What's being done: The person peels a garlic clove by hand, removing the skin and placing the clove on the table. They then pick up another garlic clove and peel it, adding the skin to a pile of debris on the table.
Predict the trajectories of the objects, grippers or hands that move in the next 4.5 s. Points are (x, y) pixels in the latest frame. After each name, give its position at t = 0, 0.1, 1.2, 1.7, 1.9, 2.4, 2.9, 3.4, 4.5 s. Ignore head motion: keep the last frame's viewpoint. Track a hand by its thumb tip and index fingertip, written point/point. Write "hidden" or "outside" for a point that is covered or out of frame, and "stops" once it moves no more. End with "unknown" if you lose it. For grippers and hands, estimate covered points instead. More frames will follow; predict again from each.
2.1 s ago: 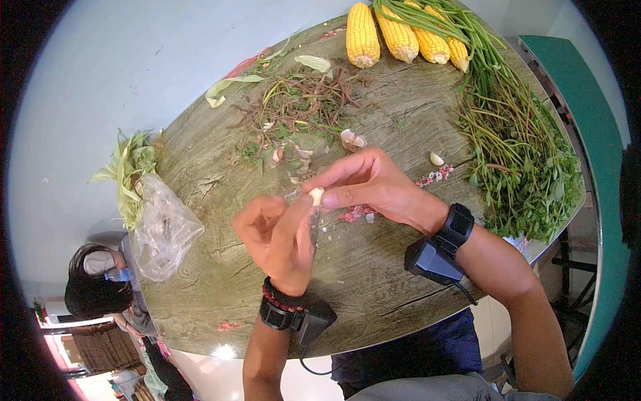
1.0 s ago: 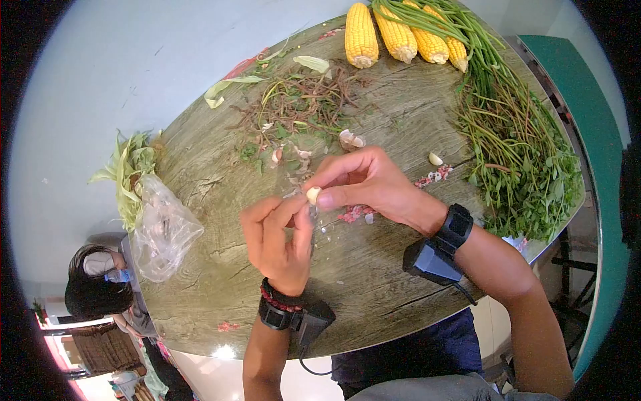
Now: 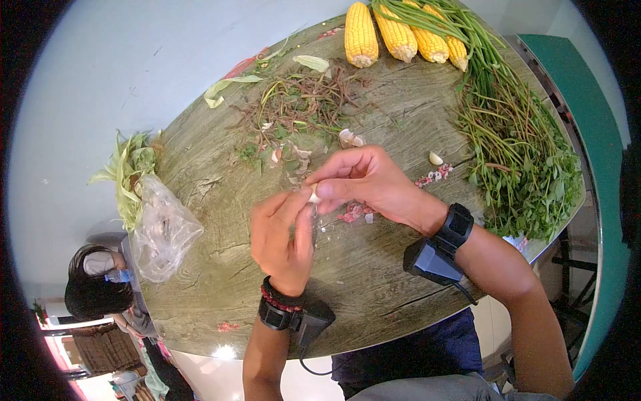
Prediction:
right hand: (320, 189)/(308, 184) (321, 188)/(309, 184) (321, 186)/(311, 189) (323, 192)/(317, 196) (323, 192)/(316, 195) (320, 195)/(308, 185) stops

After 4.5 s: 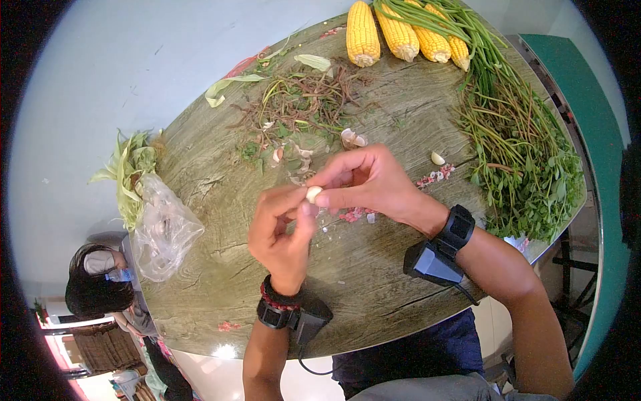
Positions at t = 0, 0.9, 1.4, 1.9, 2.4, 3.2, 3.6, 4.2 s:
left hand: (306, 203)/(301, 191) (296, 198)/(297, 187) (303, 198)/(303, 188) (303, 197)/(303, 189) (307, 199)/(303, 186) (301, 202)/(299, 194) (303, 201)/(297, 196) (289, 194)/(287, 194)

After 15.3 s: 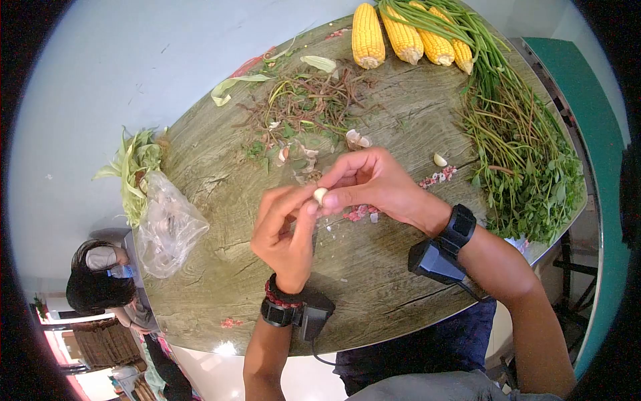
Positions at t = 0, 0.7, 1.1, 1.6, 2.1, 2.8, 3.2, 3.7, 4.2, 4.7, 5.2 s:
left hand: (311, 201)/(308, 184) (310, 201)/(305, 187) (307, 202)/(301, 197) (304, 199)/(297, 195) (293, 197)/(286, 192) (307, 198)/(303, 187) (294, 191)/(290, 180) (311, 201)/(302, 189) (306, 201)/(301, 197) (303, 198)/(300, 199) (289, 193)/(284, 191)
right hand: (326, 198)/(318, 189) (328, 197)/(321, 184) (323, 201)/(318, 190) (325, 200)/(314, 193) (332, 184)/(316, 181) (326, 194)/(311, 181) (328, 187)/(314, 180) (328, 189)/(314, 182) (327, 194)/(316, 186) (326, 195)/(314, 187) (331, 195)/(310, 174)

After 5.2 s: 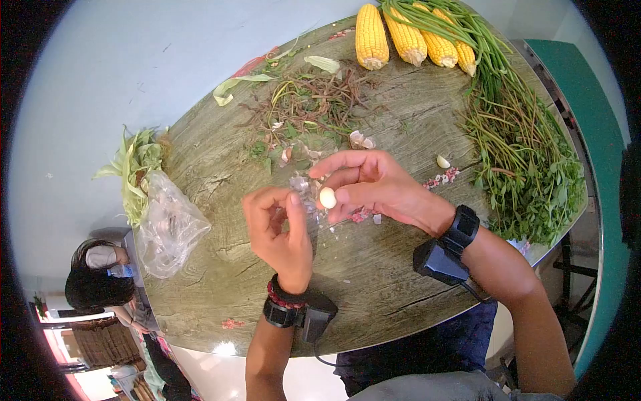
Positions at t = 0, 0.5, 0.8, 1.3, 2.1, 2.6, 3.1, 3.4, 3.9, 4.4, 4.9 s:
pale garlic clove: (327, 197) (335, 172) (339, 166) (341, 163) (357, 149) (313, 211) (363, 222) (387, 235) (446, 152) (444, 146) (468, 151)
left hand: (293, 194)/(288, 192) (295, 197)/(293, 195) (289, 195)/(301, 191) (358, 272)/(363, 266) (299, 193)/(296, 172) (315, 208)/(316, 187) (367, 225)/(366, 202) (382, 241)/(384, 214) (349, 212)/(341, 189) (353, 214)/(354, 200) (324, 206)/(325, 195)
right hand: (336, 197)/(314, 175) (341, 172)/(330, 163) (348, 163)/(329, 153) (350, 160)/(330, 153) (364, 145)/(346, 142) (334, 192)/(328, 196) (413, 217)/(411, 198) (384, 247)/(389, 232) (447, 159)/(448, 145) (447, 161)/(443, 138) (362, 154)/(366, 133)

